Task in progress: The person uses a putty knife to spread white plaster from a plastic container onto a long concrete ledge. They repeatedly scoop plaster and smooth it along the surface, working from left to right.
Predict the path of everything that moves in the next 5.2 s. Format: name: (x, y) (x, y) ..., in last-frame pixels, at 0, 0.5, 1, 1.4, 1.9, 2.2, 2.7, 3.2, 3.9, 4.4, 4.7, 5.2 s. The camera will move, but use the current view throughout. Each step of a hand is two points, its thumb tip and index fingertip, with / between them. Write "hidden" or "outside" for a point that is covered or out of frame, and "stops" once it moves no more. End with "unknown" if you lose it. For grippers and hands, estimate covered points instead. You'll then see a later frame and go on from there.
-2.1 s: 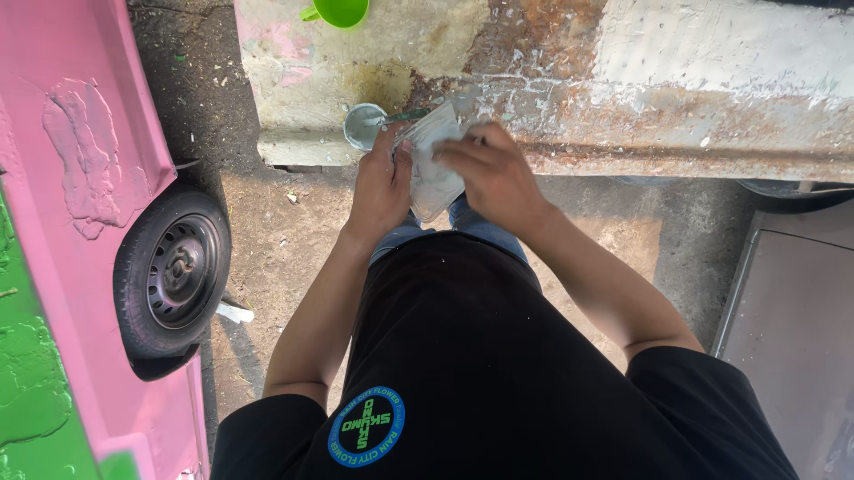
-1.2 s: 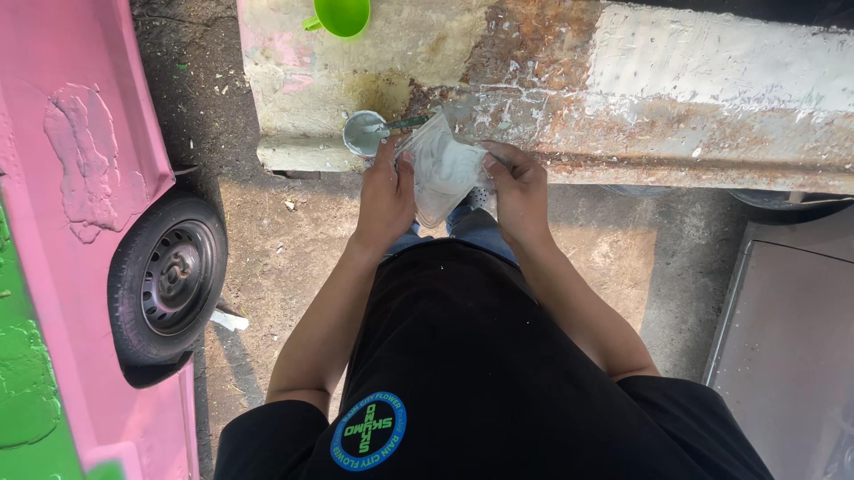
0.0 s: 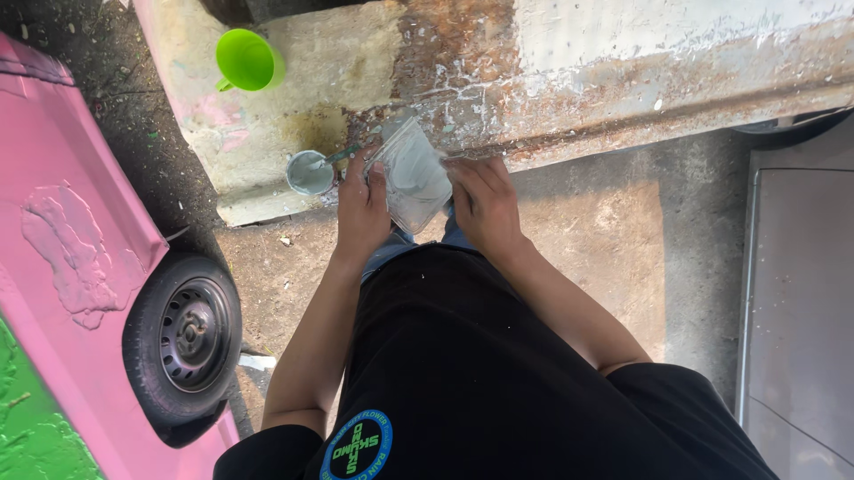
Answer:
square clear plastic plaster tray: (411, 175) (503, 129) (580, 100) (572, 90) (577, 78) (561, 76) (549, 63) (546, 62) (547, 64) (586, 63) (607, 50) (660, 43)
small flat putty scraper: (435, 165) (516, 147) (659, 67) (630, 90) (638, 85) (639, 24) (636, 45) (635, 83) (639, 60) (644, 102) (643, 56) (719, 38)
left hand: (378, 163)/(378, 148) (483, 114)/(478, 102) (553, 89)/(547, 83) (544, 82)/(536, 79) (547, 75)/(541, 69) (532, 71)/(528, 65) (515, 52)/(509, 48) (506, 50)/(510, 49) (504, 50)/(516, 53) (543, 53)/(552, 53) (567, 44)/(571, 46) (643, 31)/(628, 37)
right hand: (449, 189)/(438, 175) (526, 150)/(523, 140) (674, 59)/(665, 59) (633, 103)/(621, 90) (645, 101)/(631, 90) (642, 48)/(631, 33) (648, 62)/(631, 45) (642, 97)/(628, 86) (647, 69)/(630, 58) (653, 118)/(642, 107) (650, 78)/(635, 70) (733, 37)/(719, 31)

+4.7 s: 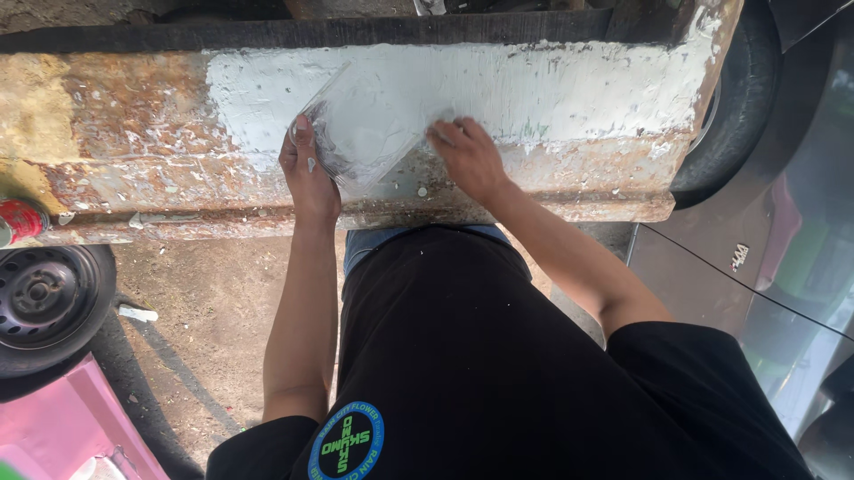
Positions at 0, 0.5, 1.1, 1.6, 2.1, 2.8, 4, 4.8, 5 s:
square clear plastic plaster tray: (364, 125) (414, 132) (439, 143) (335, 154) (327, 145) (328, 141) (322, 137) (324, 133) (329, 134)
small flat putty scraper: (443, 123) (499, 131) (469, 151) (472, 142) (471, 122) (450, 165) (421, 132) (461, 165) (479, 109)
left hand: (300, 120)/(323, 114) (372, 126)/(387, 115) (420, 147)/(423, 139) (294, 167)/(315, 159) (285, 149)/(308, 139) (281, 139)/(308, 130) (277, 135)/(304, 127) (275, 132)/(303, 124) (283, 130)/(311, 129)
right hand: (451, 147)/(431, 137) (508, 134)/(504, 120) (481, 147)/(473, 140) (474, 162)/(461, 143) (476, 161)/(462, 144) (457, 180)/(439, 161) (430, 169)/(415, 154) (470, 160)/(452, 149) (484, 151)/(471, 133)

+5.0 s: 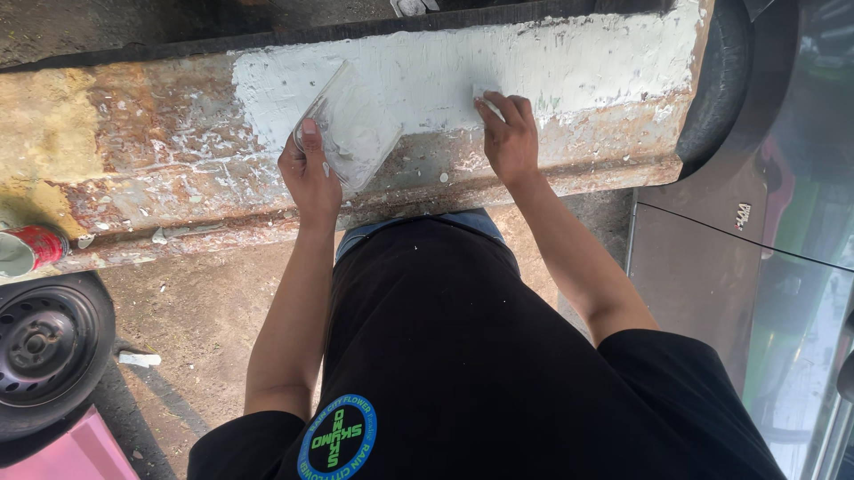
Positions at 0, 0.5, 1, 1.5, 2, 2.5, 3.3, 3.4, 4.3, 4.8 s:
square clear plastic plaster tray: (350, 128) (347, 123) (348, 125) (391, 130) (395, 116) (407, 127) (408, 138) (393, 135) stops
small flat putty scraper: (486, 96) (447, 110) (432, 111) (465, 139) (429, 155) (441, 134) (480, 68) (498, 66) (508, 120) (496, 148)
left hand: (307, 125)/(331, 125) (304, 123)/(326, 114) (304, 124)/(327, 118) (349, 113)/(368, 112) (379, 119)/(393, 123) (379, 128)/(390, 116) (409, 173)/(396, 118) (381, 165)/(371, 117) (362, 153)/(383, 133) (371, 163)/(373, 157)
right hand: (494, 136)/(480, 119) (459, 151)/(445, 138) (439, 145)/(423, 132) (479, 137)/(476, 128) (438, 152)/(435, 142) (443, 131)/(441, 119) (486, 69)/(481, 69) (513, 72)/(507, 71) (514, 135)/(498, 116) (505, 164)/(488, 146)

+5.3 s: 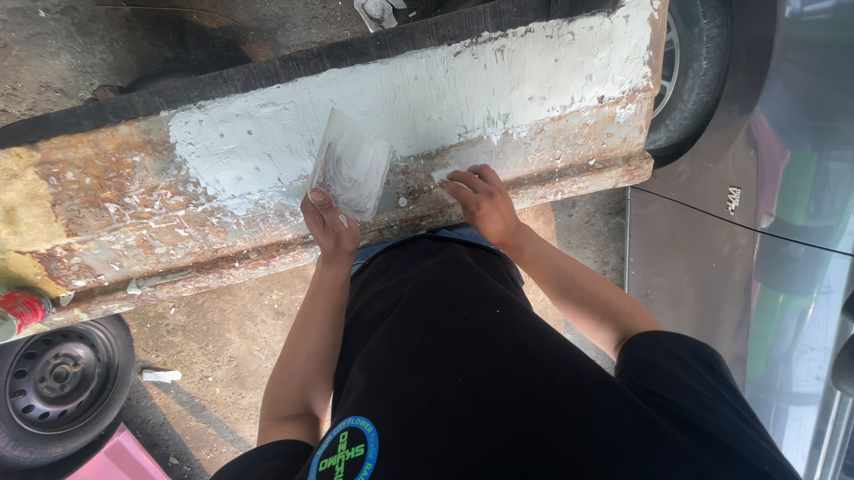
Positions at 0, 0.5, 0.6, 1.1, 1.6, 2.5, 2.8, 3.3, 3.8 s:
square clear plastic plaster tray: (350, 164) (357, 159) (356, 157) (356, 162) (346, 162) (354, 158) (360, 152) (364, 157) (370, 157)
small flat putty scraper: (447, 177) (465, 151) (473, 177) (460, 121) (437, 112) (503, 107) (491, 144) (496, 96) (495, 102)
left hand: (321, 194)/(331, 193) (327, 191)/(340, 192) (326, 188)/(340, 193) (325, 190)/(350, 185) (313, 192)/(330, 156) (325, 186)/(344, 175) (327, 178)/(350, 181) (332, 187)/(355, 175) (348, 188)/(342, 178)
right hand: (463, 191)/(442, 181) (481, 172)/(455, 163) (486, 186)/(461, 176) (478, 135)/(451, 131) (455, 130)/(428, 122) (511, 130)/(488, 117) (498, 169)/(479, 157) (510, 113)/(486, 103) (511, 133)/(488, 116)

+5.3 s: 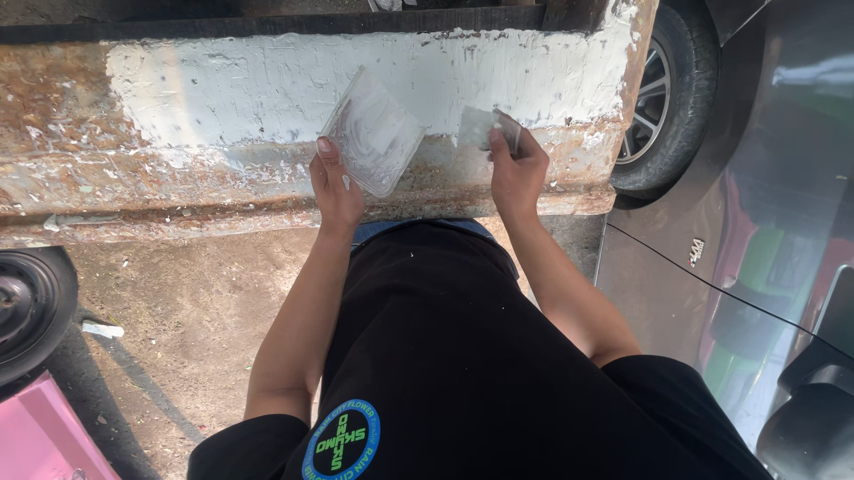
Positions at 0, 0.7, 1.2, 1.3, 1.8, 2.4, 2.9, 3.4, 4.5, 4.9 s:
square clear plastic plaster tray: (372, 132) (399, 142) (387, 129) (360, 128) (363, 121) (361, 121) (357, 122) (359, 121) (323, 114) (297, 123)
small flat putty scraper: (483, 129) (429, 121) (416, 156) (455, 148) (469, 146) (466, 156) (453, 147) (487, 132) (454, 112) (443, 127)
left hand: (321, 142)/(349, 136) (375, 149)/(397, 142) (347, 145)/(348, 105) (333, 144)/(338, 108) (333, 137)/(333, 96) (330, 137)/(329, 95) (325, 140)/(326, 97) (325, 137)/(329, 93) (300, 153)/(267, 129) (270, 158)/(247, 132)
right hand: (491, 136)/(491, 120) (438, 118)/(435, 106) (427, 147)/(423, 139) (462, 145)/(459, 136) (471, 164)/(457, 155) (476, 174)/(455, 161) (462, 163)/(444, 152) (493, 153)/(473, 141) (466, 143)/(446, 130) (453, 155)/(433, 143)

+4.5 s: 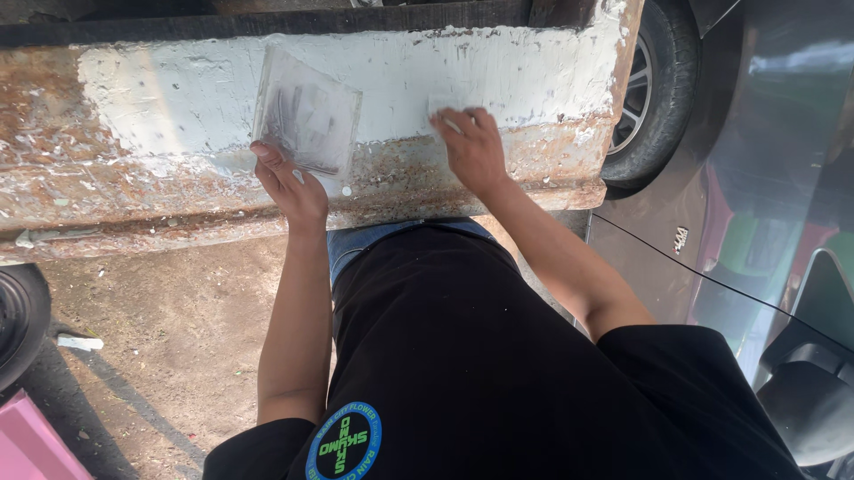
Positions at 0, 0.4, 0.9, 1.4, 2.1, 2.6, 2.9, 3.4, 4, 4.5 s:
square clear plastic plaster tray: (308, 115) (281, 125) (291, 120) (302, 126) (332, 120) (369, 121) (384, 121) (396, 135) (365, 161) (333, 141)
small flat putty scraper: (443, 109) (431, 125) (450, 131) (432, 155) (487, 107) (497, 114) (469, 143) (468, 142) (403, 152) (432, 161)
left hand: (286, 155)/(250, 132) (255, 162)/(230, 135) (268, 163)/(243, 134) (274, 163)/(243, 139) (299, 155)/(277, 123) (320, 134)/(344, 129) (332, 124)/(349, 121) (343, 126)/(368, 146) (384, 201)/(355, 133) (306, 178)/(326, 178)
right hand: (455, 141)/(435, 128) (443, 153)/(422, 141) (453, 155)/(437, 139) (439, 175)/(421, 161) (492, 143)/(475, 124) (506, 145)/(487, 120) (481, 165)/(454, 151) (481, 141)/(479, 127) (404, 149)/(401, 143) (445, 161)/(443, 151)

